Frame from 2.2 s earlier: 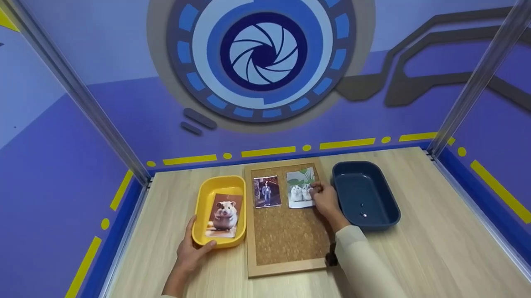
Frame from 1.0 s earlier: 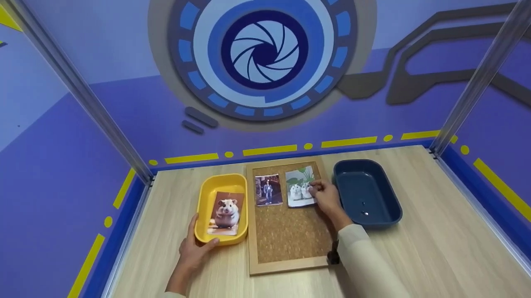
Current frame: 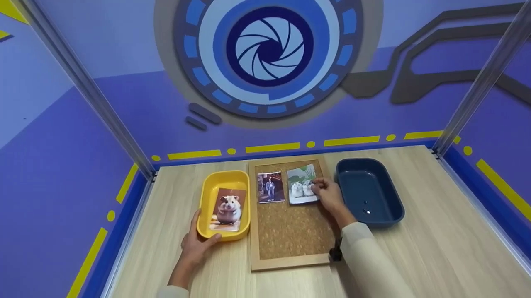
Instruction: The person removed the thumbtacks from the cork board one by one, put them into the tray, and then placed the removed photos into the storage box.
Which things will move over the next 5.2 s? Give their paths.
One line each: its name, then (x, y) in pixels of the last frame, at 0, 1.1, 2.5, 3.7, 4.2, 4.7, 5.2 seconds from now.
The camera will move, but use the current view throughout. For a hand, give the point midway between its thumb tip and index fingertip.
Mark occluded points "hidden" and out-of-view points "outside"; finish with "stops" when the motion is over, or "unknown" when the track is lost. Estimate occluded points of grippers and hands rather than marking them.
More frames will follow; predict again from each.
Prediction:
photo of two white animals with green leaves: (302, 184) (301, 184) (302, 182) (275, 189) (253, 194) (238, 202) (222, 207)
right hand: (315, 188) (316, 189) (318, 189) (293, 194) (269, 198) (253, 205) (236, 211)

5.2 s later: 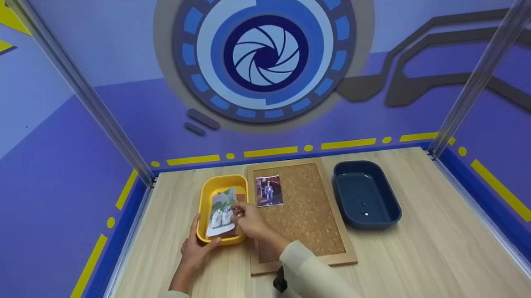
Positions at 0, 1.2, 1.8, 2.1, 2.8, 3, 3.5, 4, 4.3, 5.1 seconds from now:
left hand: (212, 226) (211, 227) (210, 226) (210, 226) (209, 228) (204, 228) (214, 226) (253, 222) (269, 223) (273, 210)
right hand: (235, 215) (243, 214) (264, 206) (281, 206) (302, 207) (302, 207) (309, 203) stops

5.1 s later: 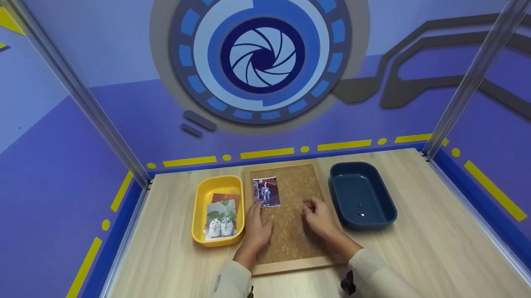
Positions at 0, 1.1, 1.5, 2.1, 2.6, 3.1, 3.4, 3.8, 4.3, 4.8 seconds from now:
left hand: (270, 211) (267, 204) stops
right hand: (306, 207) (292, 206) (285, 203) (278, 200) (277, 197) (275, 195) (274, 194) (274, 193) (272, 191) (271, 188)

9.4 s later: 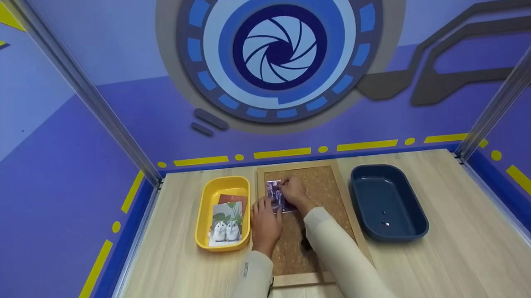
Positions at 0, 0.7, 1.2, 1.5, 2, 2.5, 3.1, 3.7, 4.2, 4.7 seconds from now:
small thumbtack: (280, 183) (280, 183) (280, 183) (280, 182) (283, 182) (286, 184) (316, 185) (330, 186) (342, 192) (366, 201)
right hand: (284, 189) (284, 190) (285, 189) (285, 188) (288, 186) (290, 191) (319, 189) (333, 191) (345, 197) (370, 205)

